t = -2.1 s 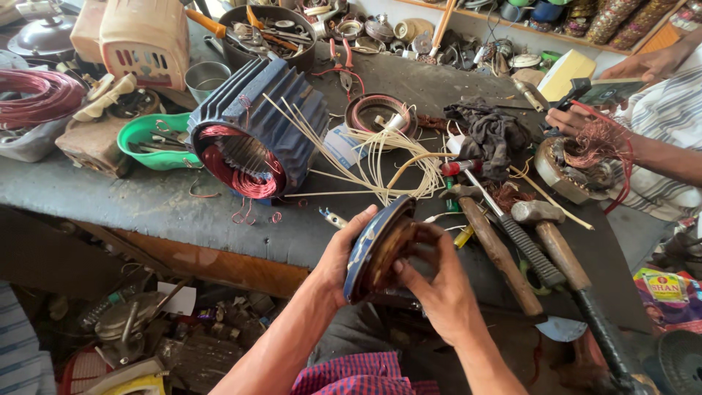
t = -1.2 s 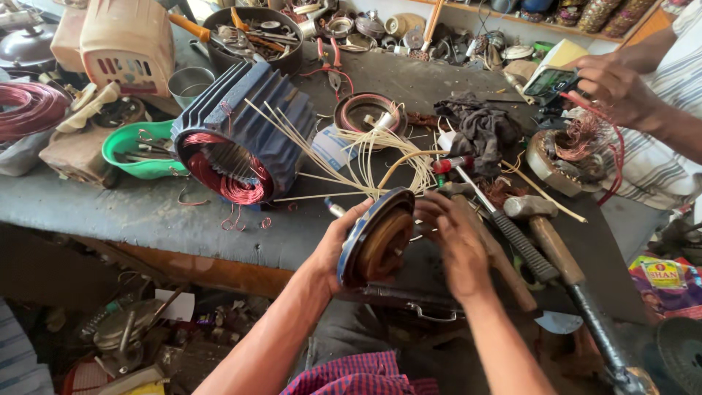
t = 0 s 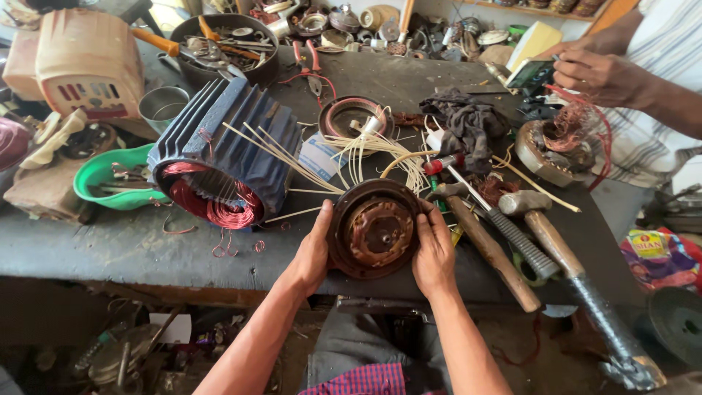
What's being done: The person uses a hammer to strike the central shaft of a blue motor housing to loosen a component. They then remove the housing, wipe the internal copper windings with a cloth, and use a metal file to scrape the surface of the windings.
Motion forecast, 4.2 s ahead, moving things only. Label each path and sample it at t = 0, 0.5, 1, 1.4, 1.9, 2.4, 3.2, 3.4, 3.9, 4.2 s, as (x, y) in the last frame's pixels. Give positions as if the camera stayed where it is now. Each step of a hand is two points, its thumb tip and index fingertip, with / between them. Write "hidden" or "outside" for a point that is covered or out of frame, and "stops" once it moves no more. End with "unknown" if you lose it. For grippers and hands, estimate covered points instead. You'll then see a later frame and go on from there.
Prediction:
round blue fan motor housing with copper stator: (376, 230) (375, 229) (380, 229) (391, 232) (392, 228) (380, 228) (375, 232) stops
bundle of white insulation sleeves: (360, 156) (360, 156) (360, 156) (360, 156) (360, 156) (360, 156) (348, 154) (344, 158) (391, 121) (445, 90)
left hand: (325, 206)/(358, 217) (339, 218)/(361, 220) (356, 226)/(356, 197) (382, 228)/(373, 184) (384, 227)/(375, 183) (359, 225)/(359, 188) (347, 216)/(350, 210) (344, 215)/(347, 211) stops
right hand: (423, 216)/(413, 203) (410, 216)/(407, 197) (370, 267)/(396, 197) (419, 258)/(438, 261) (435, 238)/(435, 210) (443, 215)/(422, 191) (379, 148)/(370, 122) (367, 149)/(337, 133) (421, 102)/(410, 89) (476, 70)/(485, 63)

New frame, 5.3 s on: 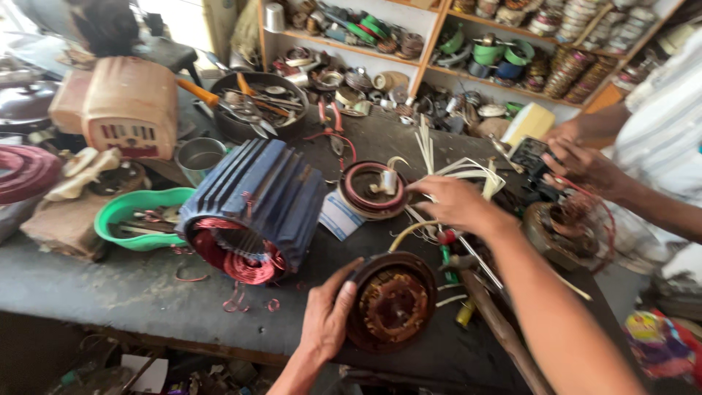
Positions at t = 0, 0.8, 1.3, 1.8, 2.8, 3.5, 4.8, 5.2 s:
round blue fan motor housing with copper stator: (392, 301) (409, 305) (384, 301) stops
red-headed mallet with black grip: (488, 272) (495, 288) (512, 271) (472, 226) (471, 221) (465, 209) (451, 197) (465, 186)
left hand: (355, 283)/(360, 263) (421, 251)/(428, 256) (387, 214)/(386, 189) (382, 204)/(384, 177) (382, 198)/(382, 169) (384, 198)/(382, 169) (386, 199)/(394, 162) (391, 186)/(384, 146)
right hand: (417, 209)/(410, 188) (530, 325)/(540, 302) (534, 316)/(535, 282) (480, 263)/(484, 225) (490, 269)/(491, 234) (476, 257)/(475, 219) (467, 264)/(463, 230) (488, 256)/(487, 220)

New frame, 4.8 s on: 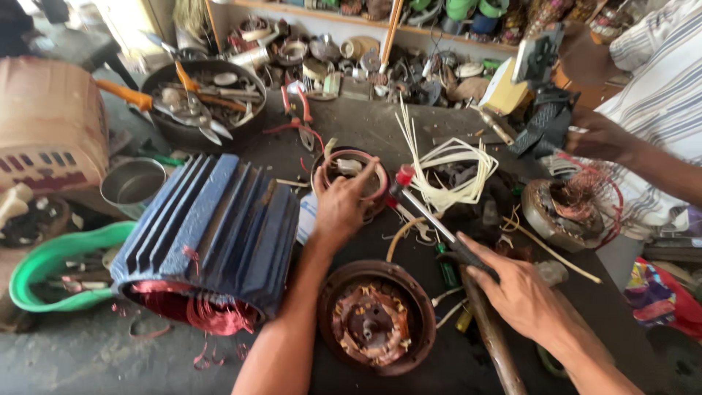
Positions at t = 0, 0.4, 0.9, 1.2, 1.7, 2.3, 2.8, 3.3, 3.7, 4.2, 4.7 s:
red-headed mallet with black grip: (452, 238) (474, 218) (460, 218) (456, 205) stops
pink metal rotor ring: (354, 176) (359, 181) (367, 185) (422, 208) (445, 216) (500, 205) (554, 234) (545, 290) (524, 289) (519, 278) (397, 367)
dark cloth rag: (474, 197) (474, 197) (474, 197) (496, 210) (531, 185) (465, 233) (488, 209) (482, 254) (536, 227) (494, 270) (526, 267)
left hand: (368, 197)/(371, 155) (371, 186)/(357, 142) (351, 177)/(311, 126) (392, 184)/(364, 120) (446, 176)/(440, 124) (498, 177)/(475, 124) (540, 223)/(488, 132) (538, 296)/(522, 194) (532, 286)/(502, 200) (545, 312)/(454, 167) outside/(349, 299)
right hand: (468, 270)/(460, 230) (490, 254)/(484, 213) (517, 274)/(521, 236) (491, 203)/(496, 182) (580, 161)/(578, 154) (461, 248)/(454, 224) (555, 205)/(548, 188) (537, 303)/(553, 283) (531, 287)/(530, 274) (542, 301)/(533, 259) (533, 347)/(550, 309)

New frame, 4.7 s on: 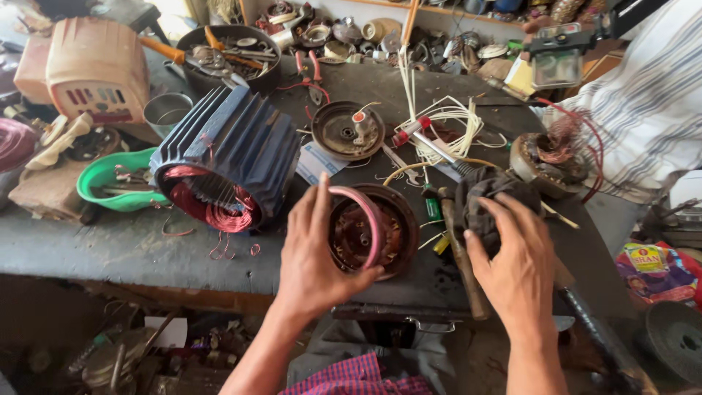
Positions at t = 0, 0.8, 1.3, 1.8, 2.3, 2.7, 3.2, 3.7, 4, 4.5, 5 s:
pink metal rotor ring: (353, 228) (366, 232) (357, 235) (361, 235) (368, 243) (379, 243) stops
dark cloth rag: (494, 203) (493, 223) stops
small white cylindrical capacitor: (361, 122) (361, 122) (361, 122) (361, 122) (361, 122) (361, 122) (361, 122) (361, 122) (361, 122) (360, 115) (295, 102)
left hand: (377, 269)/(318, 174) (389, 258)/(351, 197) (356, 235)/(313, 186) (331, 215)/(332, 190) (341, 215)/(348, 193) (354, 206)/(360, 185) (342, 130)/(332, 108) (396, 137)/(398, 130) (406, 147)/(403, 143) (407, 151)/(395, 154) (402, 156)/(398, 151)
right hand: (469, 234)/(483, 201) (391, 259)/(400, 215) (390, 253)/(417, 211) (382, 265)/(401, 222) (412, 236)/(408, 216) (423, 234)/(425, 213) (427, 233)/(432, 207) (493, 218)/(488, 184) (411, 111)/(405, 76) (361, 111)/(354, 104) (299, 96)/(296, 86)

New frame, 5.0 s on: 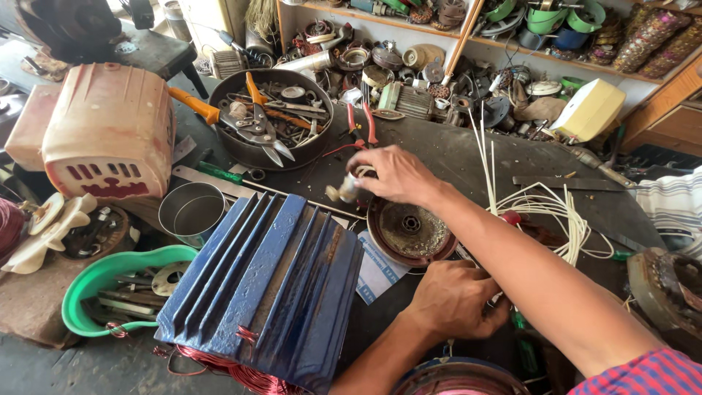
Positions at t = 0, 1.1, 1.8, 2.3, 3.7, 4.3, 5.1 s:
dark cloth rag: (607, 383) (607, 383) (607, 383) (602, 382) outside outside outside
round cream fan cover with blue center and rusty interior: (412, 227) (525, 195) outside outside outside outside outside
left hand: (505, 305)/(497, 292) (490, 300)/(478, 292) outside/(617, 392) outside outside outside outside
right hand: (357, 182)/(352, 165) (571, 168)/(576, 145) outside outside/(623, 381) outside outside outside

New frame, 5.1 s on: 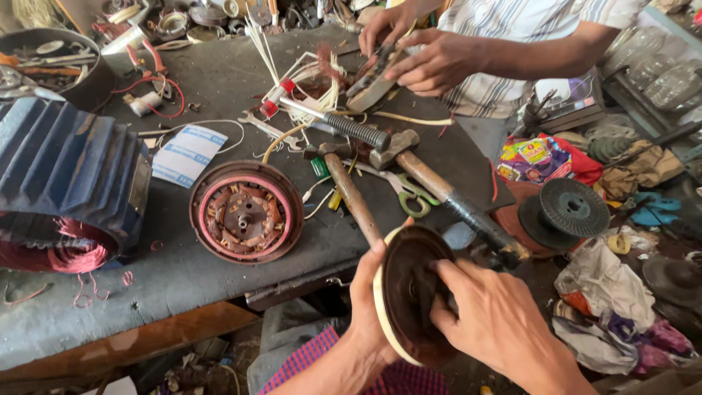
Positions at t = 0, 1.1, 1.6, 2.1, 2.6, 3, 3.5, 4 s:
dark cloth rag: (441, 298) (360, 159) (295, 147) stops
round cream fan cover with blue center and rusty interior: (417, 294) (323, 293) (323, 285) (399, 247) (439, 193) (437, 195) (466, 204) (442, 212)
left hand: (377, 247)/(412, 226) (253, 255)/(307, 229) (268, 251)/(307, 209) (354, 330)/(372, 218) (280, 296)/(250, 217) (446, 293)/(435, 204) (238, 289)/(231, 240) (217, 312)/(216, 284)
right hand: (439, 302)/(436, 260) (375, 115)/(374, 72) (352, 295)/(342, 277) (384, 64)/(353, 59) (410, 34)/(402, 32) (447, 44)/(432, 35) (445, 61)/(431, 53) (424, 57)/(407, 51)

